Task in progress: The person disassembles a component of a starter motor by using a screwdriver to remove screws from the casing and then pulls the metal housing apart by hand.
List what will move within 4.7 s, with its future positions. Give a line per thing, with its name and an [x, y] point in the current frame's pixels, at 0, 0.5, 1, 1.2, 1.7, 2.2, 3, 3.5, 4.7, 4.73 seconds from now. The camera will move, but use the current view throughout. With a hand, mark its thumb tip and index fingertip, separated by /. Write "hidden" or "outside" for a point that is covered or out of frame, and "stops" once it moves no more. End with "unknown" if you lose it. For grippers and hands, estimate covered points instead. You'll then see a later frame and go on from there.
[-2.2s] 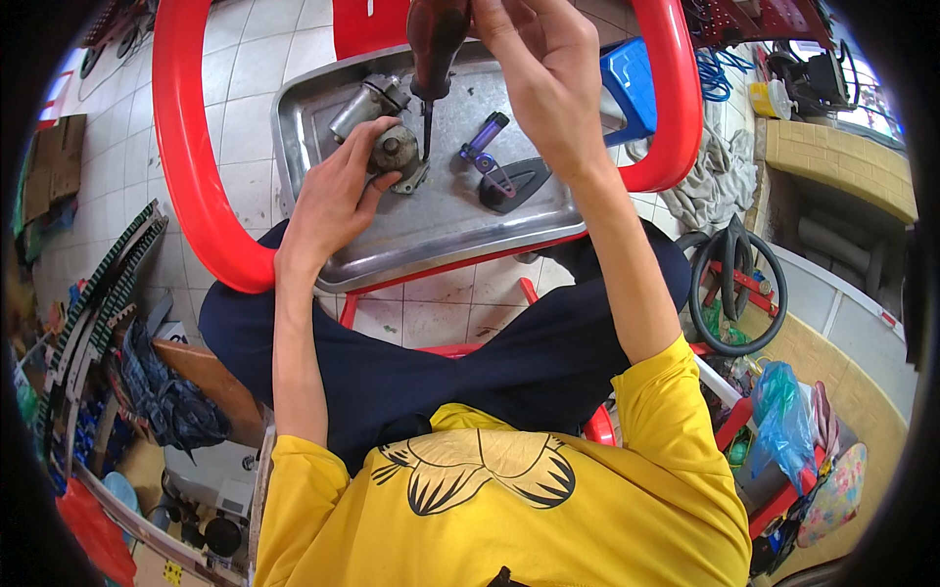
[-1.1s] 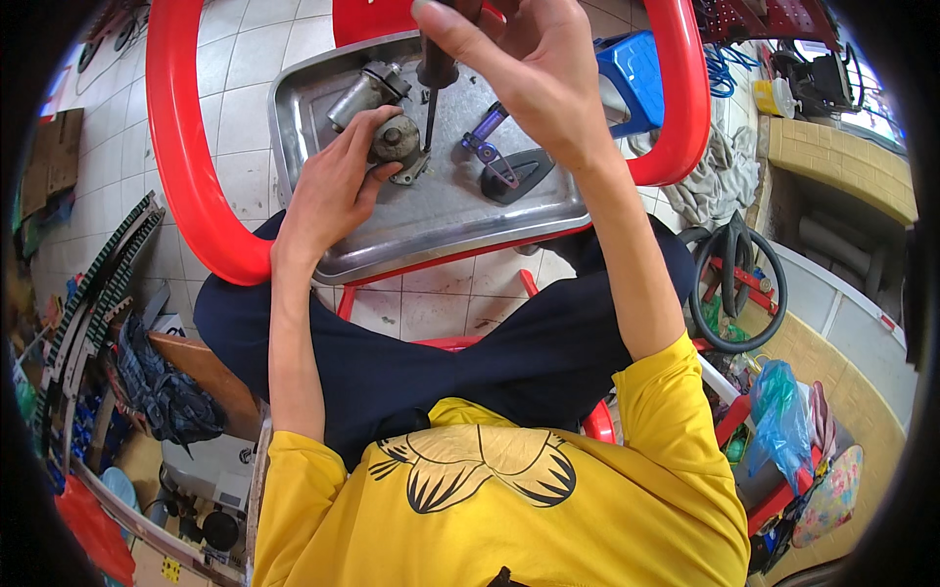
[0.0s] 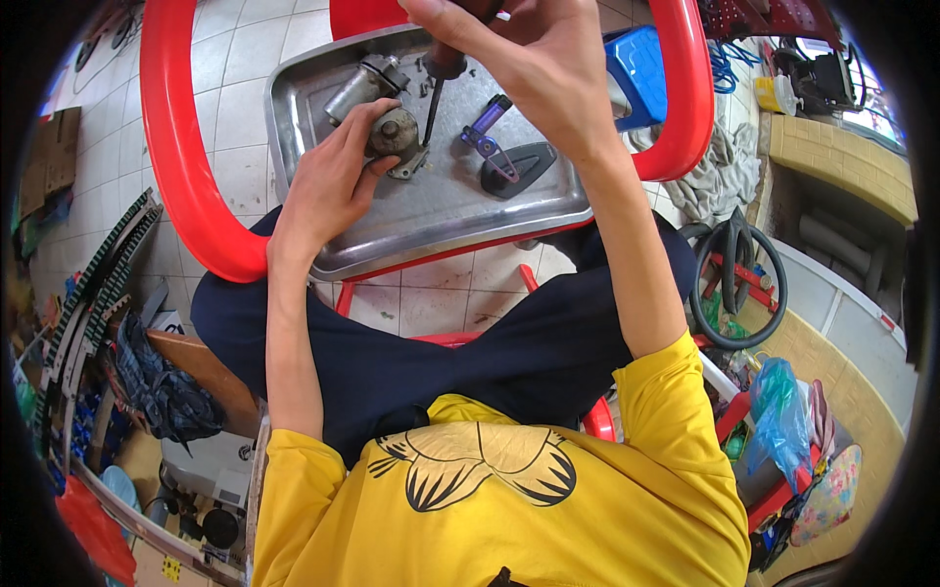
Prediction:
screwdriver with dark red handle: [446, 56] [428, 67] [443, 44] [440, 49] [437, 52] [422, 65] [455, 61] [465, 53] [424, 115] [423, 115]
small dark casing screw: [425, 147] [429, 147] [439, 144] [444, 145] [443, 145] [446, 149] [439, 146] [429, 141] hidden hidden
left hand: [390, 156]/[393, 102] [384, 154]/[388, 101] [367, 152]/[374, 94] [367, 149]/[374, 93] [373, 149]/[378, 96] stops
right hand: [412, 5]/outside [400, 16]/outside [416, 3]/outside outside outside [399, 42]/outside outside outside [420, 123]/[414, 99] [420, 121]/[413, 98]

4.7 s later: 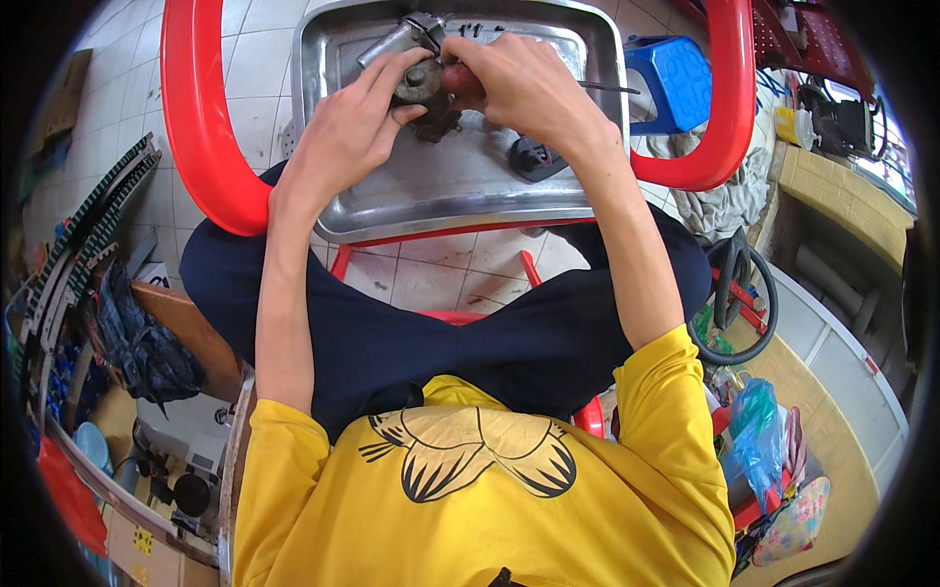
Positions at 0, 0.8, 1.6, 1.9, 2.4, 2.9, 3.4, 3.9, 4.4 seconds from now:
screwdriver with dark red handle: [464, 82] [513, 37] [585, 45] [560, 36] [539, 35] [536, 34] [537, 35] [538, 34] [520, 46]
left hand: [410, 107]/[424, 54] [417, 105]/[412, 54] [426, 120]/[429, 61] [430, 118]/[415, 66] [435, 123]/[414, 71] [432, 119]/[410, 69] [434, 122]/[414, 70] [433, 122]/[415, 70] [425, 115]/[418, 62]
right hand: [459, 88]/[457, 63] [484, 49]/[500, 18] outside outside outside outside outside outside outside

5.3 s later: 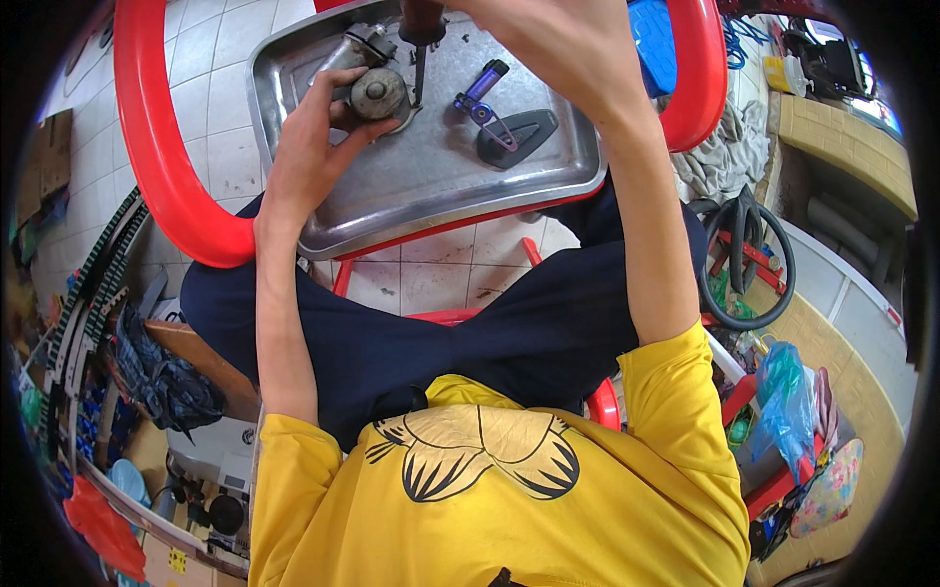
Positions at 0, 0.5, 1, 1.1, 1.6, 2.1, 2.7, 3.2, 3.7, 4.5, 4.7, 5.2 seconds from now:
screwdriver with dark red handle: [421, 25] [426, 18] [424, 32] [421, 26] [413, 23] [417, 44] [414, 47] [415, 26] [408, 60] [421, 55] [422, 54] [407, 63]
right hand: outside outside outside outside outside outside [378, 15]/outside outside [360, 32]/outside [344, 36]/outside [352, 33]/outside [342, 43]/outside

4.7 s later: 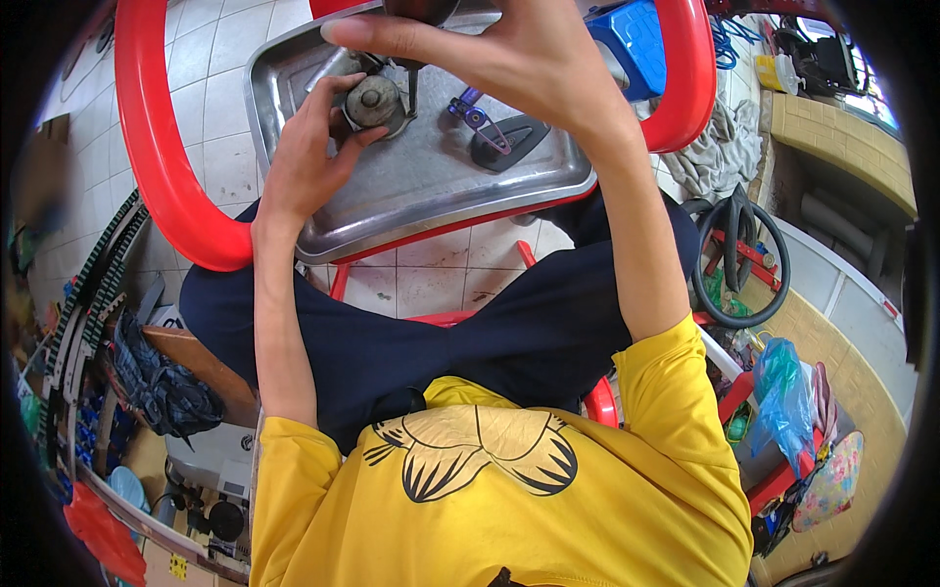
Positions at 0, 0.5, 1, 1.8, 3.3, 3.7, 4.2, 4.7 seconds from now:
screwdriver with dark red handle: [413, 63] [399, 72] [390, 54] [407, 28] [411, 39] [407, 45] [394, 75] [401, 72]
right hand: [346, 44]/outside [337, 54]/outside [340, 68]/outside [367, 14]/outside outside outside outside outside

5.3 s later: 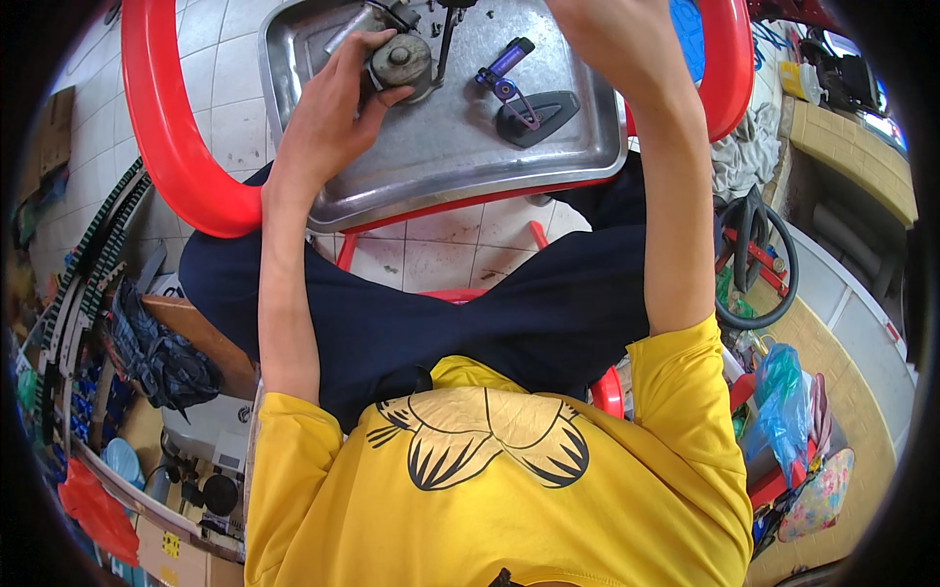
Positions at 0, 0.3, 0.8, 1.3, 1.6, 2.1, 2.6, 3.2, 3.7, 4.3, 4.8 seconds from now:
screwdriver with dark red handle: [452, 10] [446, 1] outside outside outside outside outside outside outside outside outside
left hand: [401, 87]/[389, 36] [396, 89]/[383, 37] [398, 91]/[383, 38] [403, 91]/[390, 35] [400, 79]/[404, 18] [403, 95]/[403, 31] [406, 91]/[408, 25] [402, 85]/[398, 23] [415, 82]/[414, 21] [406, 83]/[402, 21] [405, 81]/[401, 23]

